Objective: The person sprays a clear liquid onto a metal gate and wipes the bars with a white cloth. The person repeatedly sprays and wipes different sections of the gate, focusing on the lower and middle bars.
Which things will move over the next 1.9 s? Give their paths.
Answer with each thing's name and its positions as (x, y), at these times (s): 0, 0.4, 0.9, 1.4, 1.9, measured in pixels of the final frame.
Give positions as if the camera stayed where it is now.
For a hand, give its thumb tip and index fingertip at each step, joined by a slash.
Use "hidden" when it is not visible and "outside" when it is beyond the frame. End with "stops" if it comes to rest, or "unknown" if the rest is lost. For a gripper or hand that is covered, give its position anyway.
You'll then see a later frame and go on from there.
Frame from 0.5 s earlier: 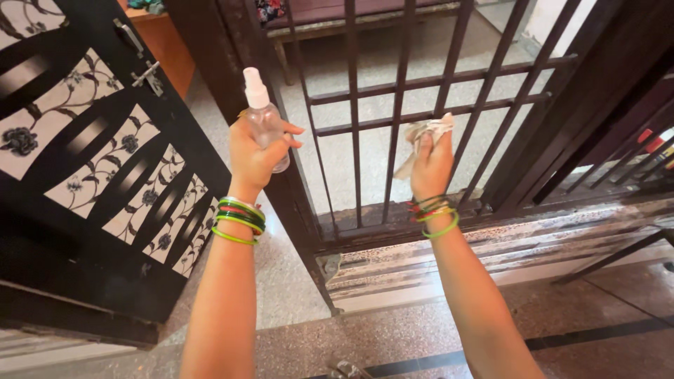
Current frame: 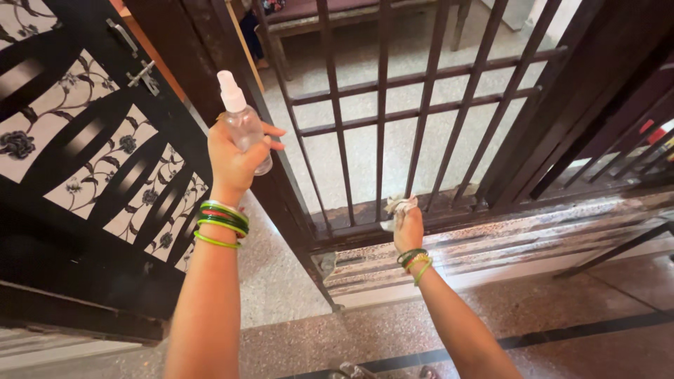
clear spray bottle with white nozzle: (243, 125) (242, 136) (260, 145) (250, 144) (248, 144)
white cloth: (399, 210) (458, 139) (427, 180) (480, 187) (458, 165)
left hand: (262, 137)/(257, 120) (265, 142)/(258, 138) (277, 148)/(272, 146) (270, 146)/(266, 147) (268, 145)/(262, 148)
right hand: (401, 209)/(398, 210) (450, 152)/(454, 139) (421, 176)/(411, 173) (471, 184)/(461, 176) (448, 172)/(457, 153)

